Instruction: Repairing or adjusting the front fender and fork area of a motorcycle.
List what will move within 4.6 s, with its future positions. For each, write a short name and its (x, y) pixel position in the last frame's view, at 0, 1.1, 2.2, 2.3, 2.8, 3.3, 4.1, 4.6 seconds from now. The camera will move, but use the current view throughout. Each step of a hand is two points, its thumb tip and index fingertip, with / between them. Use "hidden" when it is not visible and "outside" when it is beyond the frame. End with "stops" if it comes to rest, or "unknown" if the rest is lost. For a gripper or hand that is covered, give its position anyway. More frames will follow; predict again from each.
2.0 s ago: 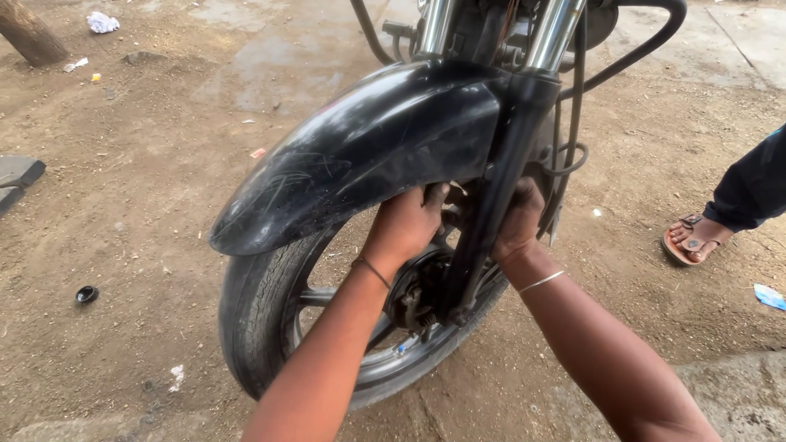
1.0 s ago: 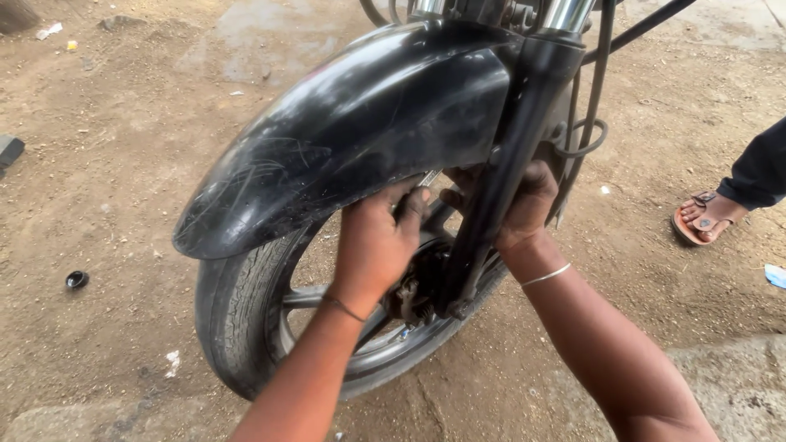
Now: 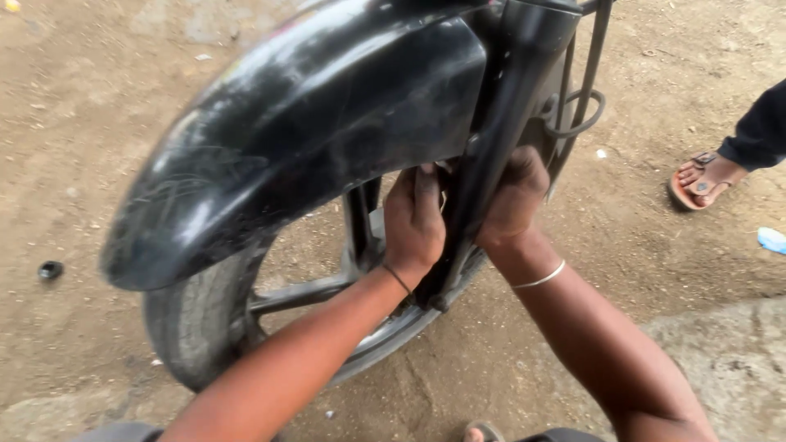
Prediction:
small metal wrench: hidden hidden (396, 159) (401, 161) (421, 192) (419, 182) (418, 170) (417, 164)
left hand: (432, 168)/(446, 176) (432, 146)/(427, 139) (404, 171)/(378, 187) (406, 177)/(381, 188) (431, 201)/(424, 222) (430, 191)/(428, 203) (396, 159)/(422, 165) (416, 182)/(422, 171)
right hand: (501, 147)/(478, 155) (501, 124)/(479, 137) (500, 129)/(475, 135) (498, 132)/(474, 138) (507, 148)/(495, 175) (497, 150)/(479, 163) (484, 168)/(453, 169) (489, 139)/(458, 138)

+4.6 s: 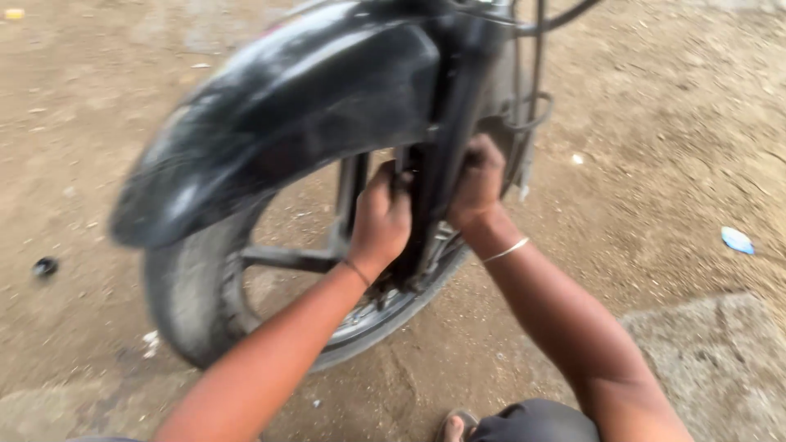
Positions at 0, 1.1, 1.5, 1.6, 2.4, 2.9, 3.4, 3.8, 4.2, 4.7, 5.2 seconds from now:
small metal wrench: (400, 162) (386, 154) (380, 150) (385, 151) hidden hidden hidden (388, 183) (395, 188) hidden hidden
left hand: (399, 179)/(405, 170) (381, 157)/(382, 153) (380, 159)/(384, 155) (382, 158)/(387, 156) (382, 160)/(383, 166) (394, 169)/(396, 174) (400, 170)/(396, 165) (404, 188)/(383, 201) (415, 187)/(409, 188) (470, 205)/(419, 150) (495, 238)/(422, 148)
right hand: (465, 138)/(436, 137) (463, 127)/(443, 144) (467, 124)/(441, 144) (466, 125)/(439, 145) (471, 130)/(462, 173) (471, 136)/(469, 182) (471, 150)/(440, 159) (472, 156)/(450, 155) (474, 155)/(447, 152) (461, 159)/(438, 166) (467, 132)/(425, 149)

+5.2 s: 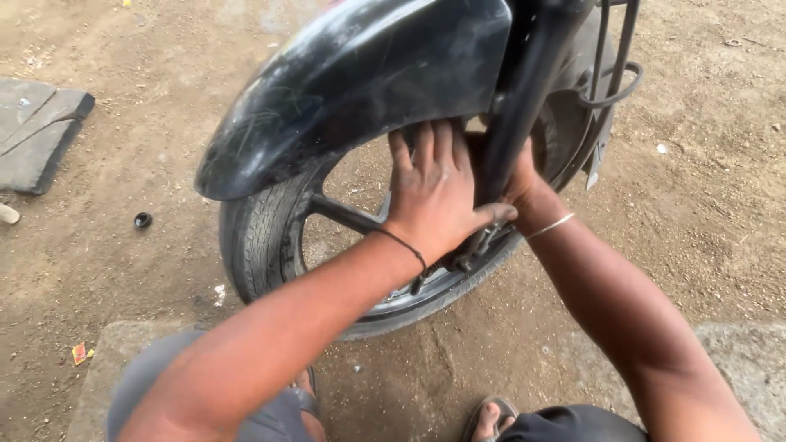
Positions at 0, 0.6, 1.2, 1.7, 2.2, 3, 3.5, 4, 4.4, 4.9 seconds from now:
left hand: (515, 213)/(445, 118) (504, 190)/(469, 153) (458, 132)/(462, 125) (461, 125)/(470, 123) (475, 129)/(491, 115) (484, 145)/(494, 137) (481, 145)/(494, 133) (474, 149)/(491, 141) (482, 153)/(494, 149) (487, 151)/(499, 141)
right hand: (498, 104)/(454, 122) (508, 138)/(486, 144) (501, 124)/(474, 135) (473, 151)/(463, 150) (490, 158)/(481, 153) (492, 167)/(485, 160) (495, 166)/(493, 161) (490, 166)/(496, 155) (514, 152)/(508, 162) (515, 159)/(518, 160)

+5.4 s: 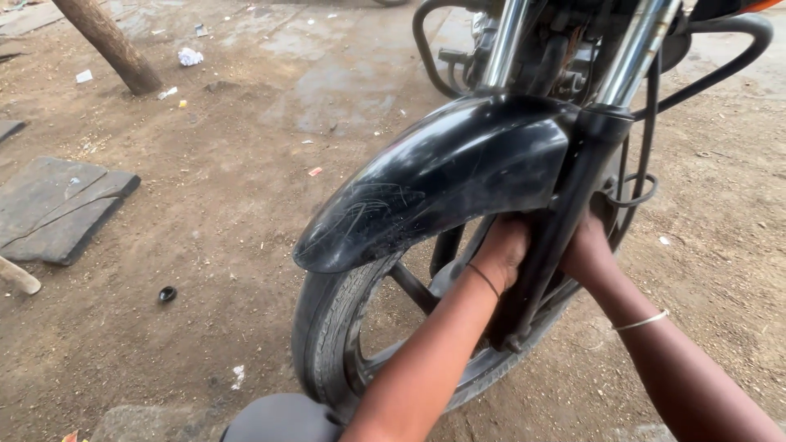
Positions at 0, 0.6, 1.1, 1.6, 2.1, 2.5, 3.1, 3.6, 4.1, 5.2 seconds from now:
left hand: (536, 214)/(546, 203) (536, 212)/(543, 199) (530, 209)/(530, 194) (521, 231)/(530, 214) (523, 202)/(522, 197) (514, 199)/(505, 195) (478, 206)/(473, 208) (475, 190)/(472, 191) (481, 208)/(489, 226) (503, 210)/(501, 212)
right hand: (548, 226)/(554, 210) (545, 240)/(534, 233) (544, 244)/(535, 251) (537, 215)/(533, 218) (553, 195)/(554, 192) (549, 193)/(551, 189) (550, 191)/(544, 183) (545, 187)/(538, 184) (548, 185)/(542, 189) (535, 196)/(536, 186)

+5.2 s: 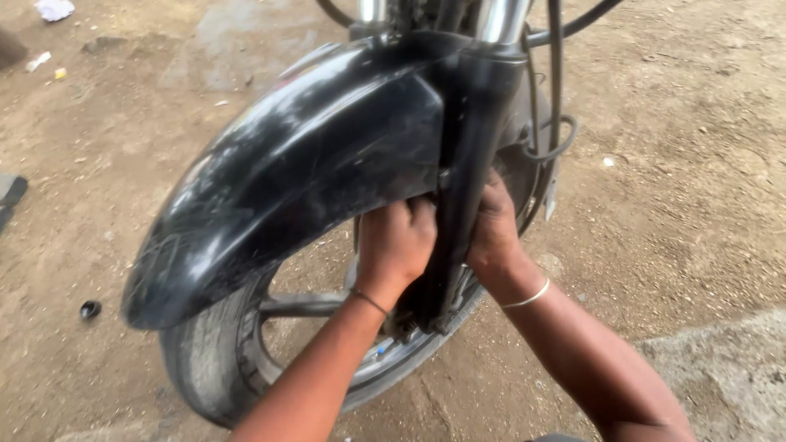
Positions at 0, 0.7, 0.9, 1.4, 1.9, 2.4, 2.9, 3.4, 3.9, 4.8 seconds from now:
left hand: (424, 194)/(424, 194) (424, 185)/(427, 183) (433, 181)/(441, 171) (451, 181)/(458, 171) (455, 172)/(464, 167) (419, 216)/(434, 229) (377, 204)/(384, 209) (390, 213)/(383, 178) (406, 239)/(384, 232) (408, 214)/(412, 220)
right hand: (457, 173)/(457, 160) (458, 172)/(455, 147) (461, 177)/(456, 149) (470, 178)/(458, 147) (453, 179)/(442, 162) (428, 187)/(423, 172) (431, 172)/(425, 159) (434, 180)/(436, 170) (438, 182)/(440, 179) (454, 183)/(441, 170)

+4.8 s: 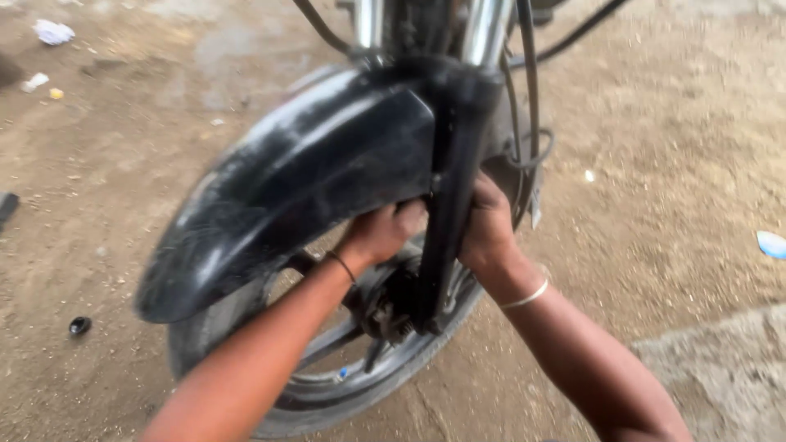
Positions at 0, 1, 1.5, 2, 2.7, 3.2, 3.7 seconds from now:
left hand: (419, 201)/(421, 207) (399, 201)/(407, 212) (408, 199)/(394, 176) (439, 216)/(413, 180) (457, 238)/(429, 186) (475, 225)/(435, 179) (410, 331)/(388, 266)
right hand: (460, 172)/(449, 160) (445, 173)/(437, 145) (453, 174)/(431, 173) (465, 170)/(446, 182) (466, 175)/(423, 183) (458, 205)/(440, 184) (470, 181)/(446, 194)

